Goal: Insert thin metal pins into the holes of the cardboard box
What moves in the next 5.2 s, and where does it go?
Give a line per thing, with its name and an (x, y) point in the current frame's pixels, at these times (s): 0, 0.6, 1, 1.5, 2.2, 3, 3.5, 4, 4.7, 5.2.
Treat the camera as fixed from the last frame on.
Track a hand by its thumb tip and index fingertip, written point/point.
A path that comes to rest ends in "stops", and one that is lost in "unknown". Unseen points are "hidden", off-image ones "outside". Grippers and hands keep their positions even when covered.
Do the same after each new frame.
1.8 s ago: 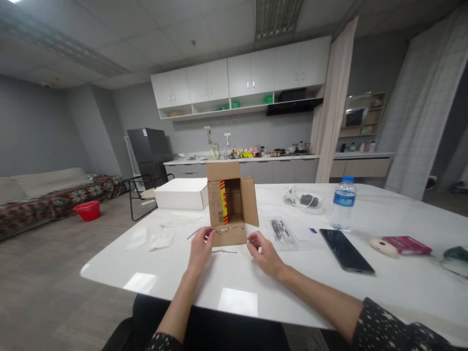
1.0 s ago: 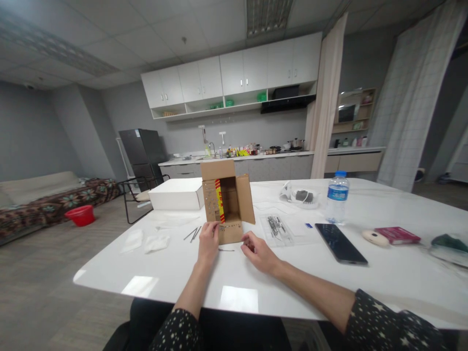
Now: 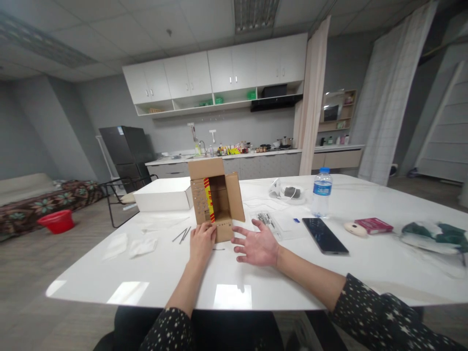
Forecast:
thin metal pin: (219, 250) (219, 249) (219, 246) (213, 230) (215, 224) (218, 223) hidden hidden hidden hidden
left hand: (215, 231)/(217, 229) (216, 247)/(219, 246) (216, 246)/(218, 248) (212, 233)/(214, 233) (215, 226)/(217, 223) (217, 225)/(220, 221) (219, 228)/(221, 221) (217, 227)/(219, 224) (219, 233)/(220, 227) (208, 243)/(203, 242)
right hand: (250, 220)/(233, 229) (253, 216)/(233, 228) (254, 217)/(235, 229) (255, 215)/(236, 229) (252, 219)/(234, 235) (251, 219)/(235, 235) (252, 219)/(237, 233) (254, 218)/(239, 231) (257, 215)/(244, 227) (258, 215)/(246, 224)

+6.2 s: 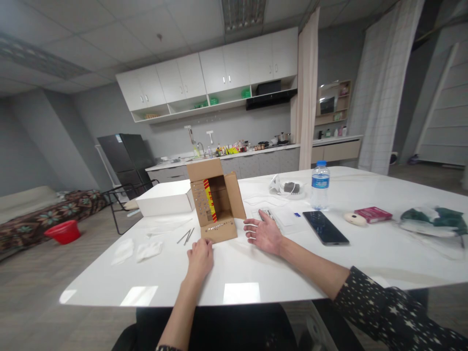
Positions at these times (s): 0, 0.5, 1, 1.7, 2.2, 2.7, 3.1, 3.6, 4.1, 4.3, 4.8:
thin metal pin: (212, 248) (209, 235) (217, 226) (221, 218) (223, 219) hidden hidden hidden hidden hidden hidden
left hand: (209, 243)/(210, 245) (213, 235)/(214, 234) (219, 226)/(219, 221) (222, 221)/(222, 216) (223, 221)/(223, 222) (224, 226)/(225, 226) (216, 228)/(217, 224) (211, 230)/(211, 226) stops
right hand: (258, 212)/(247, 221) (257, 212)/(246, 222) (256, 212)/(246, 223) (255, 212)/(246, 224) (255, 213)/(245, 224) (255, 213)/(245, 224) (252, 215)/(244, 228) (238, 244)/(243, 253) (236, 271)/(246, 275) stops

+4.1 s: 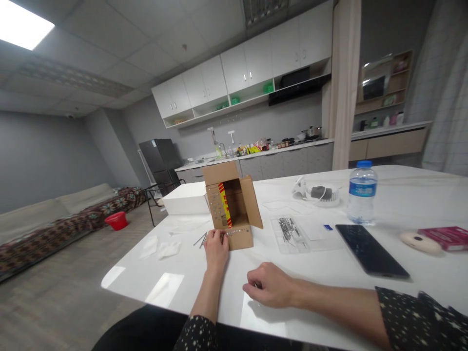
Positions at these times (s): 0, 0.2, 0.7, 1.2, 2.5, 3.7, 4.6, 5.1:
left hand: (224, 235)/(225, 234) (224, 235)/(225, 234) (222, 235)/(224, 234) (222, 238)/(223, 234) (222, 235)/(223, 235) (221, 235)/(222, 235) (215, 231)/(216, 230) (225, 234)/(228, 232)
right hand: (248, 288)/(259, 295) (248, 288)/(260, 295) (247, 288)/(259, 294) (247, 287)/(257, 296) (248, 274)/(257, 281) (247, 251)/(255, 260) (246, 254)/(255, 262) (246, 260)/(251, 265)

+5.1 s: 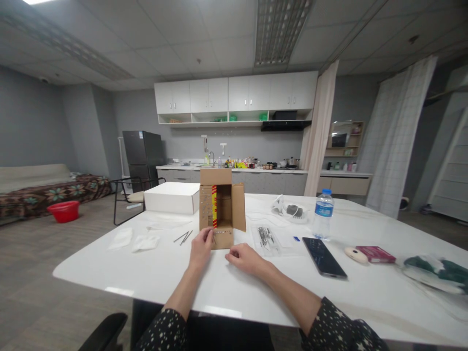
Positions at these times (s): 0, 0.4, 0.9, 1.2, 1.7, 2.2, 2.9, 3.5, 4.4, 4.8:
left hand: (212, 231)/(214, 230) (222, 239)/(222, 241) (226, 249)/(228, 249) (225, 250)/(228, 248) (224, 248)/(227, 246) (209, 237)/(209, 234) (210, 236)/(210, 235) (214, 234)/(212, 236) (221, 247)/(224, 248) (222, 246)/(224, 245)
right hand: (228, 256)/(231, 262) (228, 258)/(227, 260) (230, 258)/(228, 257) stops

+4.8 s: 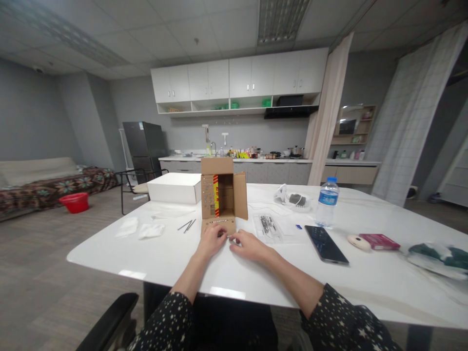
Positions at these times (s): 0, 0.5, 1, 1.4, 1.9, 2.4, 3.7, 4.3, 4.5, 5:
thin metal pin: hidden hidden hidden hidden (215, 219) (223, 224) (225, 235) (225, 239) stops
left hand: (225, 234)/(227, 233) (219, 231)/(220, 225) (218, 229)/(219, 223) (214, 226)/(217, 221) (213, 222)/(215, 221) (219, 225)/(222, 223) (221, 231)/(224, 229) (219, 229)/(221, 225) (219, 229)/(221, 225) (216, 227)/(220, 221)

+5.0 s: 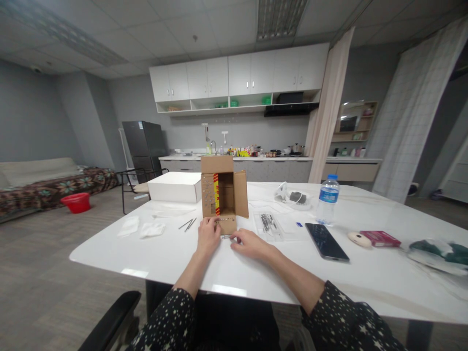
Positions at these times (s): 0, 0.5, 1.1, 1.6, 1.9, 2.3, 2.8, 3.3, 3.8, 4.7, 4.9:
left hand: (217, 225)/(220, 220) (216, 225)/(219, 219) (215, 223)/(219, 221) (214, 219)/(216, 217) (222, 226)/(225, 224) (224, 231)/(228, 230) (222, 230)/(226, 229) (225, 230)/(226, 226) (224, 231)/(225, 227) (224, 230)/(225, 222) (223, 229)/(224, 222)

